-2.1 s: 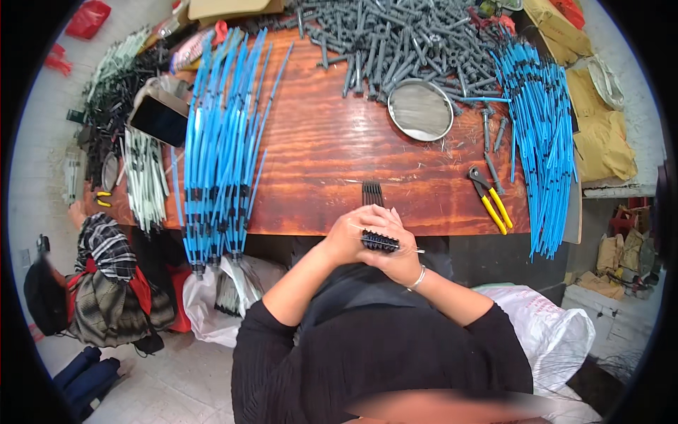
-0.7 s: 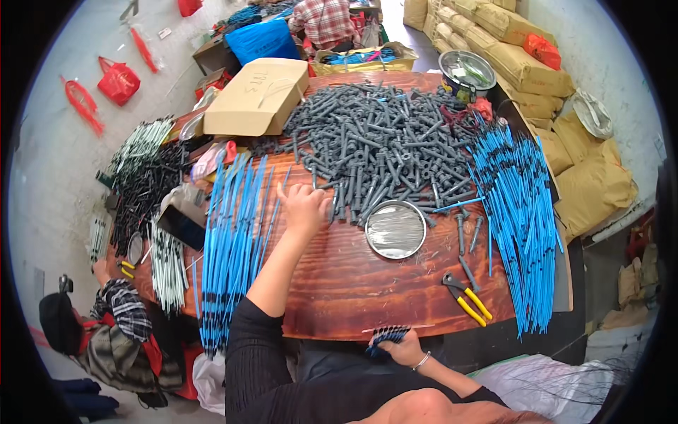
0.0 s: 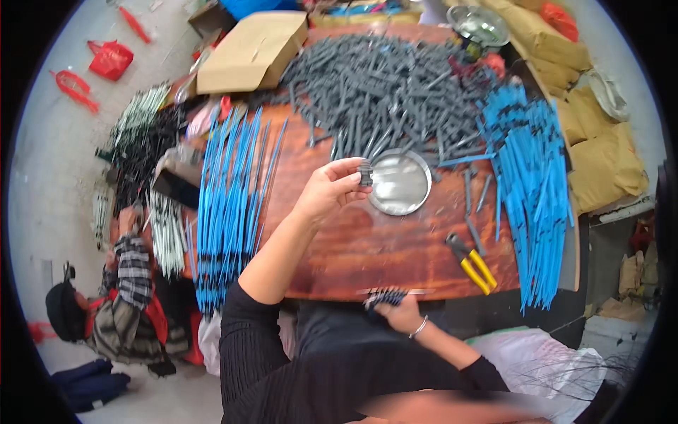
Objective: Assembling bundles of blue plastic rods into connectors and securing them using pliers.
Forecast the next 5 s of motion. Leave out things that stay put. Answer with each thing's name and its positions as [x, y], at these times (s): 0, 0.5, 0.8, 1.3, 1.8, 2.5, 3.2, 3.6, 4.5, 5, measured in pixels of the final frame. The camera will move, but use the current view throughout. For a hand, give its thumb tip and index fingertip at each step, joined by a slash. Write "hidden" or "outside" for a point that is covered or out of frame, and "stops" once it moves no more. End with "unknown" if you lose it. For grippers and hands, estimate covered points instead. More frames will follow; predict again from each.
bundle of blue rods with black joints: [385, 300] [346, 302] [342, 300] [342, 295] [341, 293] [342, 303] [334, 305] [334, 311] [339, 297] [328, 298]
gray notched tube connector: [366, 174] [302, 288] [300, 288] [305, 281] [305, 283] [309, 296] [307, 303] [307, 320] [323, 283] [309, 284]
left hand: [357, 172]/[363, 160] [292, 290]/[302, 275] [287, 288]/[299, 272] [292, 283]/[303, 264] [320, 297]/[305, 264] [323, 310]/[311, 285] [316, 318]/[314, 292] [309, 337]/[317, 310] [323, 299]/[318, 280] [313, 295]/[306, 279]
right hand: [374, 305]/[373, 302] [339, 307]/[338, 306] [332, 305]/[332, 303] [333, 301]/[332, 298] [330, 303]/[329, 295] [328, 310]/[332, 307] [327, 312]/[328, 301] [328, 323]/[329, 315] [328, 303]/[333, 301] [331, 301]/[333, 291]

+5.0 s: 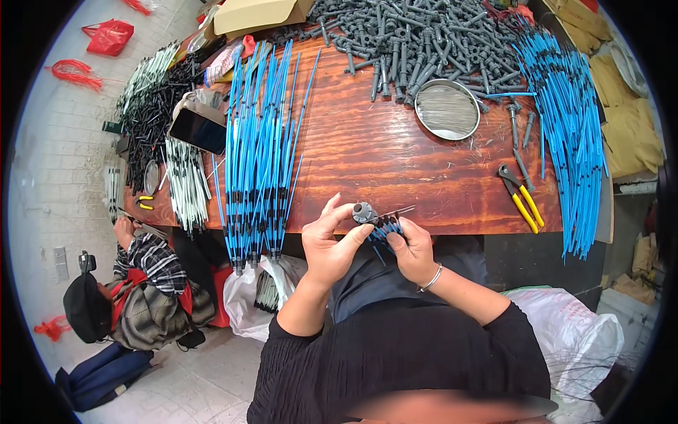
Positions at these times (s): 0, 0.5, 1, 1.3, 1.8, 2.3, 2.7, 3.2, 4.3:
bundle of blue rods with black joints: [385, 231] [385, 232] [382, 236] [373, 243] [376, 247] [372, 241] [370, 248] [365, 247] [375, 257]
gray notched tube connector: [363, 214] [366, 225] [358, 220] [346, 225] [352, 230] [344, 230] [343, 234] [345, 238] [322, 252]
yellow-handled pliers: [520, 196] [520, 196] [520, 196] [520, 196] [520, 196] [520, 196] [520, 196] [520, 196] [505, 185]
left hand: [369, 227]/[361, 208] [372, 238]/[364, 215] [366, 230]/[354, 208] [357, 235]/[348, 213] [360, 240]/[356, 216] [360, 234]/[351, 214] [363, 240]/[353, 220] [379, 237]/[361, 226] [358, 243]/[348, 243]
right hand: [387, 235]/[386, 224] [385, 239]/[384, 239] [382, 242]/[381, 235] [381, 247]/[384, 235] [382, 241]/[379, 231] [376, 247]/[375, 235] [379, 249]/[377, 242] [377, 256]/[375, 251] [505, 209]/[509, 190]

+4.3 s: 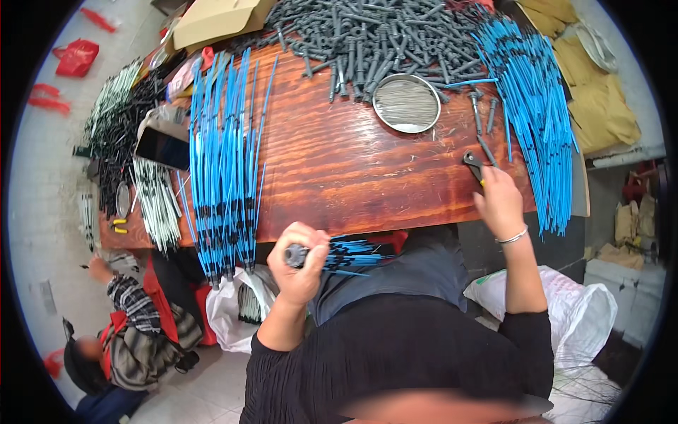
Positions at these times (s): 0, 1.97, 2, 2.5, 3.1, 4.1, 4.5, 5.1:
bundle of blue rods with black joints: [350, 255] [370, 267] [370, 267] [371, 263] [370, 263] [372, 264] [381, 272] [377, 265]
gray notched tube connector: [296, 255] [356, 270] [357, 270] [357, 265] [356, 265] [358, 265] [369, 271] [366, 268]
yellow-handled pliers: [478, 173] [404, 261] [403, 261] [407, 260] [403, 264] [415, 274] [415, 285] [417, 260]
left hand: [331, 243]/[321, 244] [391, 281]/[383, 249] [392, 282]/[384, 249] [389, 281]/[377, 246] [395, 295]/[378, 244] [396, 292]/[383, 251] [401, 297]/[391, 260] [403, 298]/[386, 253]
right hand: [480, 197]/[482, 178] [450, 256]/[435, 237] [449, 258]/[433, 238] [458, 258]/[448, 234] [442, 276]/[437, 237] [444, 284]/[443, 271] [438, 283]/[446, 245] [437, 273]/[455, 244]

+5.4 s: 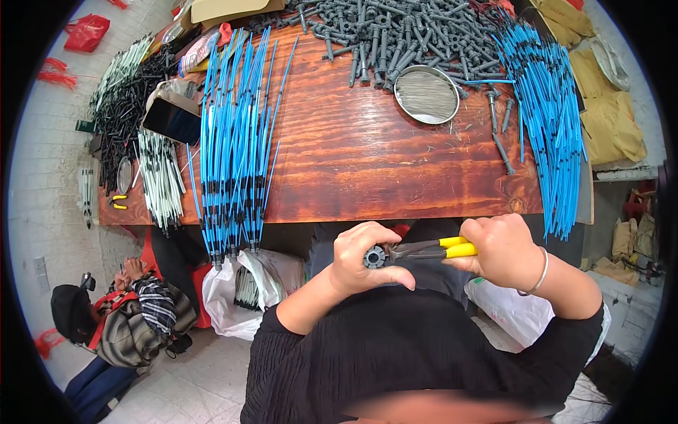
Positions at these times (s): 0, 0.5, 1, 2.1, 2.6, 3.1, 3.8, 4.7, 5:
bundle of blue rods with black joints: [387, 254] [384, 249] [377, 242] [366, 249] [367, 263] [368, 261] [367, 253] [372, 253] [374, 249]
gray notched tube connector: [374, 258] [360, 248] [334, 242] [348, 250] [350, 265] [352, 265] [351, 257] [358, 253] [358, 247]
yellow-handled pliers: [432, 249] [409, 211] [414, 221] [412, 245] [414, 245] [415, 244] [412, 247] [425, 268] [428, 260]
left hand: [414, 289]/[396, 239] [397, 293]/[379, 207] [376, 273]/[361, 227] [394, 272]/[369, 228] [387, 287]/[386, 240] [391, 283]/[388, 236] [390, 292]/[380, 236] [389, 275]/[386, 240] [389, 264]/[385, 234]
right hand: [450, 267]/[472, 242] [397, 257]/[400, 233] [406, 248]/[399, 228] [440, 250]/[435, 232] [440, 247]/[432, 233] [443, 243]/[435, 228] [440, 248]/[435, 233] [443, 293]/[441, 281] [448, 279]/[452, 275]

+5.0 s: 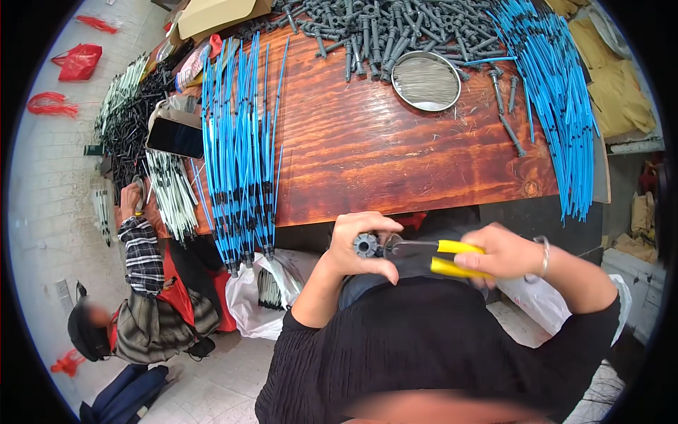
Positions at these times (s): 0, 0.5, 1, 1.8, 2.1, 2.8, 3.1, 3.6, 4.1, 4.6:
bundle of blue rods with black joints: [381, 246] [377, 252] [389, 249] [394, 252] [385, 241] [383, 238] [322, 259] [462, 248] [409, 220] [387, 235]
gray notched tube connector: [366, 245] [361, 253] [374, 252] [378, 257] [367, 244] [360, 237] [174, 276] [291, 289] [385, 287] hidden
yellow-handled pliers: [434, 255] [430, 259] [432, 241] [442, 250] [429, 241] [417, 237] [495, 155] [506, 161] stops
left hand: [399, 260]/[392, 229] [404, 267]/[396, 236] [413, 268]/[395, 235] [417, 273]/[398, 241] [413, 262]/[386, 228] [397, 244]/[373, 230] [200, 266]/[202, 264] [292, 212]/[306, 220] [364, 228]/[374, 221] [381, 253]/[376, 221]
right hand: [458, 273]/[464, 267] [452, 272]/[452, 258] [457, 252]/[455, 224] [459, 265]/[477, 259] [449, 259]/[457, 250] [441, 255]/[445, 244] [497, 171]/[511, 157] [445, 265]/[445, 233] [410, 263]/[405, 246] [392, 258]/[391, 245]

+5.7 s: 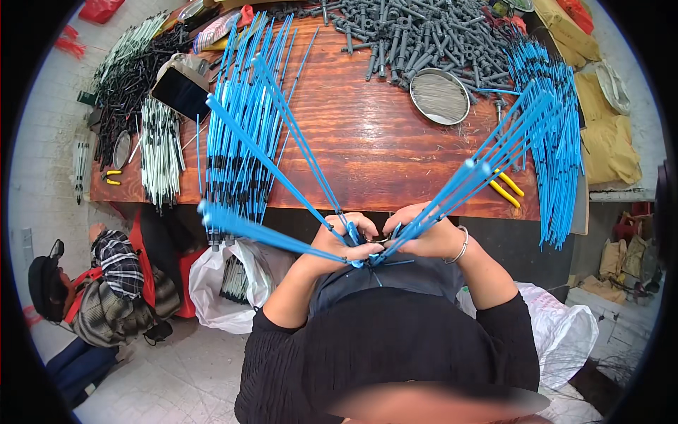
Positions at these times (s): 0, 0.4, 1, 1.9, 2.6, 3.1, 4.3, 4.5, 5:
bundle of blue rods with black joints: [371, 249] [375, 251] [387, 239] [520, 217] [410, 250] [398, 261] [375, 264] [374, 239] [359, 205]
gray slim stem connector: [508, 157] [508, 157] hidden hidden [405, 225] [394, 242] [385, 252] [387, 238] [359, 220]
left hand: [379, 252]/[373, 235] [377, 257]/[380, 235] [388, 246]/[381, 218] [505, 163]/[508, 161] [397, 234]/[403, 212] [385, 255]/[395, 236] [377, 267]/[389, 212] [378, 246]/[389, 185] [362, 232]/[344, 208]
right hand: [391, 250]/[386, 235] [416, 263]/[408, 219] [380, 251]/[386, 244] [496, 239]/[494, 232] [413, 254]/[413, 245] [400, 261]/[393, 243] [383, 263]/[383, 249] [381, 253]/[379, 239] [352, 241]/[359, 228]

